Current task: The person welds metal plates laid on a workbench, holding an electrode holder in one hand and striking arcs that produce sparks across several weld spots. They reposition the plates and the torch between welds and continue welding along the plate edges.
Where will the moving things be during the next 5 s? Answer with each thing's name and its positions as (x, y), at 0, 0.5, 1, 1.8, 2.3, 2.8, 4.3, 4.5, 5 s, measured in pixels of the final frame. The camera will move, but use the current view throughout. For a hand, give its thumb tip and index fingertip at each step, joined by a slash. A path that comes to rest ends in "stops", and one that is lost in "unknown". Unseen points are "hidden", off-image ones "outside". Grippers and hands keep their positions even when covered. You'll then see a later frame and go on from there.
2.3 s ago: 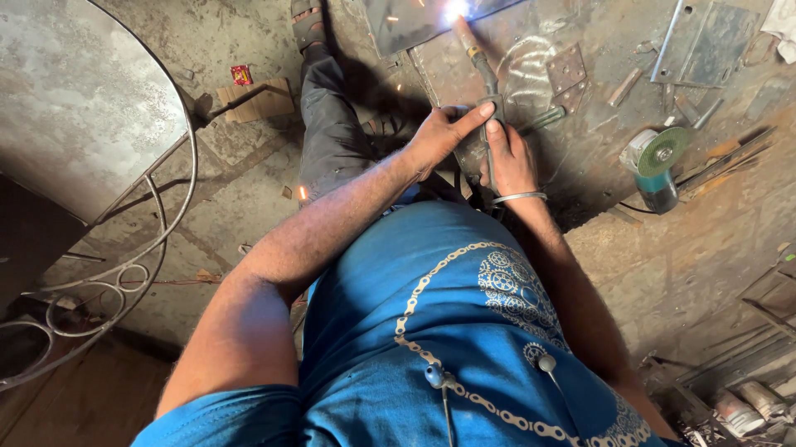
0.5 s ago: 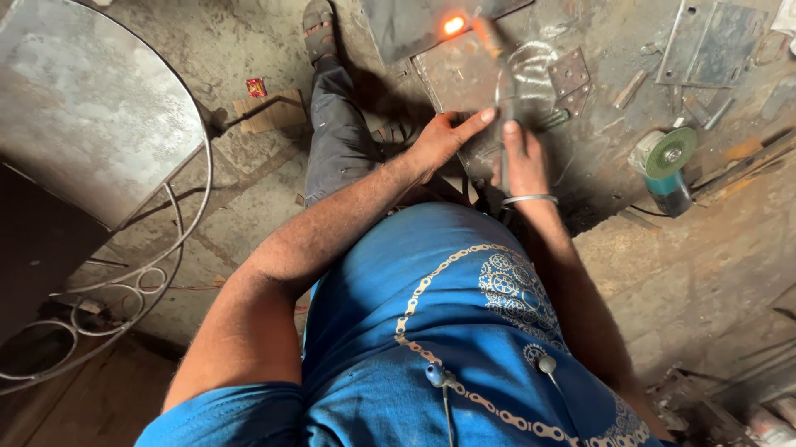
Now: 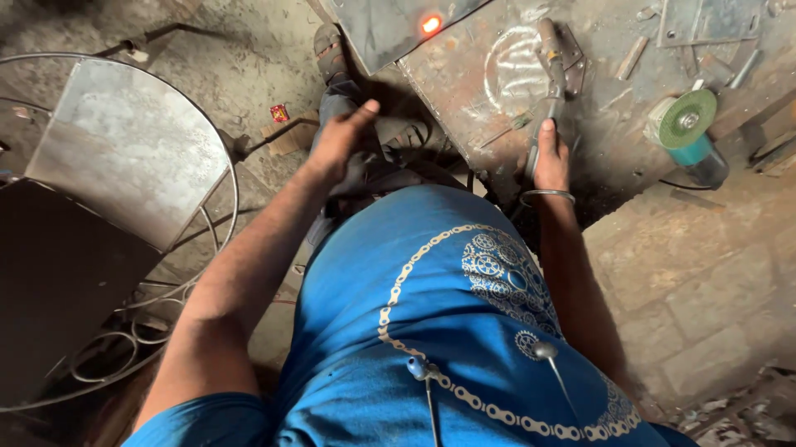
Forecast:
welding torch: (553, 99) (575, 130) (511, 119) (405, 33) (401, 31) stops
left hand: (372, 104)/(377, 116) (353, 52)/(356, 63) (364, 62)/(354, 80) (381, 54)/(401, 83) (386, 44)/(409, 75) (384, 47)/(407, 75) (384, 42)/(410, 76) (386, 44)/(406, 81) (386, 42)/(411, 75)
right hand: (552, 120)/(529, 129) (563, 156)/(549, 143) (502, 156)/(491, 157) (406, 69)/(411, 89) (402, 68)/(413, 82) (397, 68)/(406, 86) (396, 64)/(407, 85) (399, 67)/(410, 87) (395, 60)/(402, 70)

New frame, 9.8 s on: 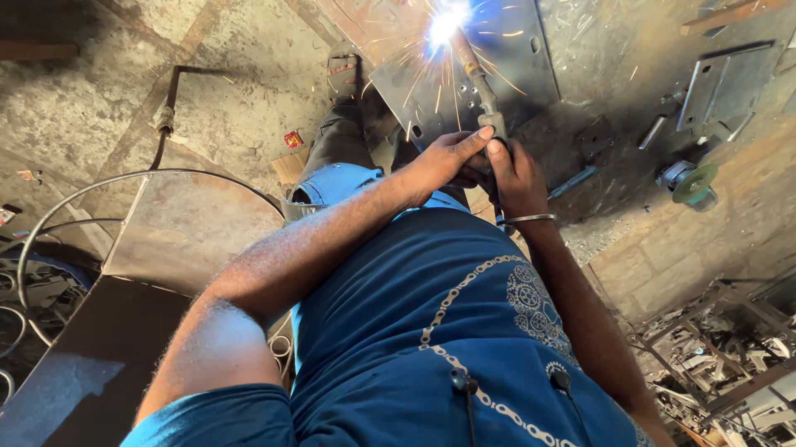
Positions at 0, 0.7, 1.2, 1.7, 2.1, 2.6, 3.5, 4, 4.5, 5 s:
right hand: (495, 142)/(495, 153) (493, 139)/(496, 148) (494, 141)/(499, 142) (494, 139)/(497, 146) (494, 140)/(493, 152) (493, 142)/(496, 153) (492, 141)/(494, 154) (493, 142)/(506, 137) (493, 138)/(494, 149) (493, 141)/(496, 153)

